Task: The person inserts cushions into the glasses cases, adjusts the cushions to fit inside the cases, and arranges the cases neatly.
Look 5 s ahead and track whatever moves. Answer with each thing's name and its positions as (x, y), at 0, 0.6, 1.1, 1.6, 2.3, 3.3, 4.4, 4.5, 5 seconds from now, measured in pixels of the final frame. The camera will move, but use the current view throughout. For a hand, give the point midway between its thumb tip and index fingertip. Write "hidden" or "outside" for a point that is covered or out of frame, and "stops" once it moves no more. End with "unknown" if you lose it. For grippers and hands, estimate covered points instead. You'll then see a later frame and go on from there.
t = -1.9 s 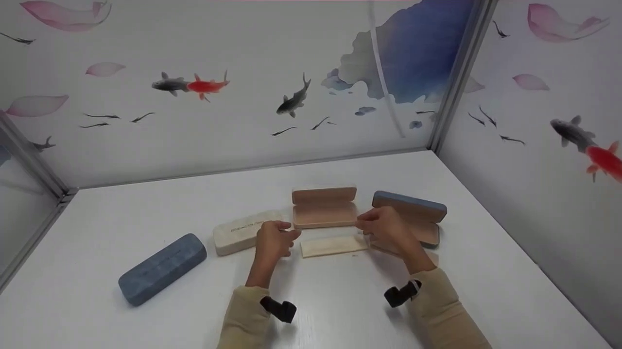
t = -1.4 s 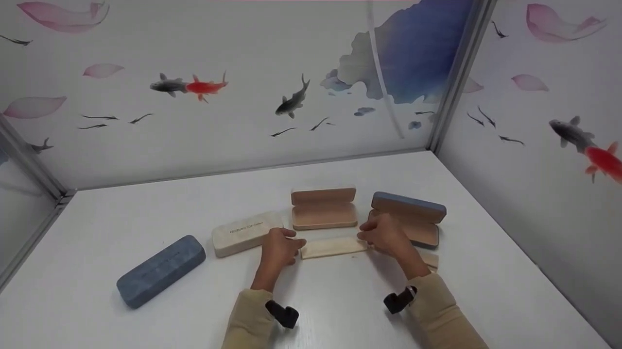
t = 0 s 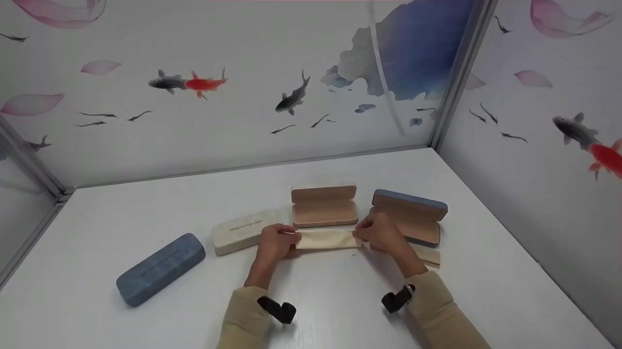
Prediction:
cream cloth cushion: (328, 239) (327, 229) (325, 217) stops
left hand: (305, 234) (303, 227) (302, 214) (300, 207) (299, 207) (299, 192) (306, 191) stops
right hand: (358, 234) (358, 218) (357, 209) (356, 202) (353, 203) (358, 201) (348, 190) (351, 188) (355, 188)

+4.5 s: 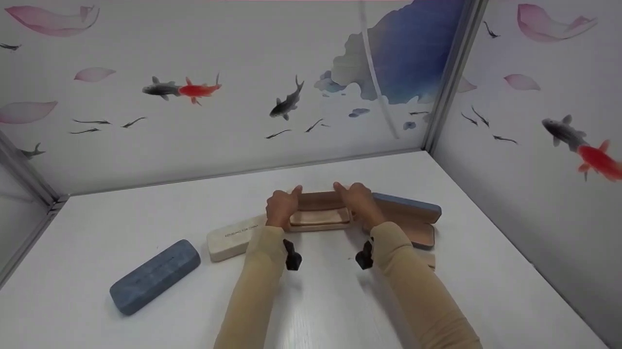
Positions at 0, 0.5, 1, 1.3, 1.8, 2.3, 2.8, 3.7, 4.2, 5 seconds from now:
left hand: (300, 194) (299, 197) (298, 202) (298, 204) (297, 206) (297, 209) (297, 214) (296, 219) (295, 219) (305, 208)
right hand: (345, 191) (350, 192) (351, 197) (348, 204) (351, 207) (352, 211) (348, 215) (347, 214) (349, 213) (364, 212)

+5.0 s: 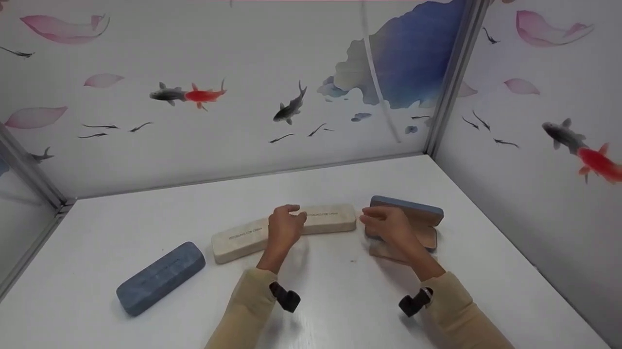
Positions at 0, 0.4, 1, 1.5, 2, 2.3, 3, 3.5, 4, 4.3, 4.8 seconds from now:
tan cloth cushion: (389, 252) (389, 252) (389, 252) (389, 252) (389, 252) (405, 254) (403, 255) (401, 248) (401, 235) (400, 229) (402, 229)
left hand: (308, 210) (326, 214) (355, 221) (372, 233) (376, 241) (376, 247) (373, 245) (371, 239) (372, 226) (370, 221) (371, 218)
right hand: (367, 214) (382, 220) (411, 233) (428, 245) (438, 258) (437, 264) (434, 265) (431, 256) (429, 241) (429, 233) (431, 228)

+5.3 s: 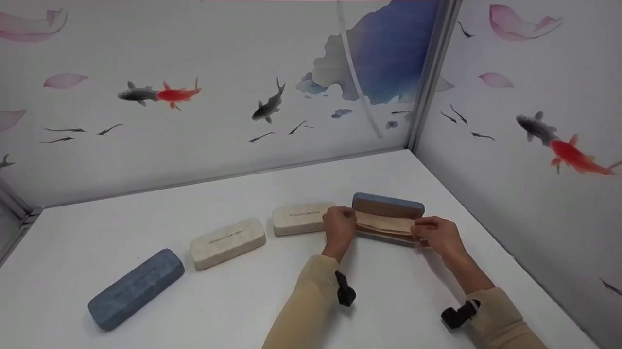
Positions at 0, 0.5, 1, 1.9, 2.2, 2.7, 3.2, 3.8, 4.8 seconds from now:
left hand: (359, 214) (358, 215) (357, 203) (366, 202) (365, 203) (364, 205) (360, 206) (360, 211) (360, 218)
right hand: (416, 225) (415, 226) (422, 213) (422, 208) (418, 212) (416, 215) (414, 218) (415, 222) (415, 227)

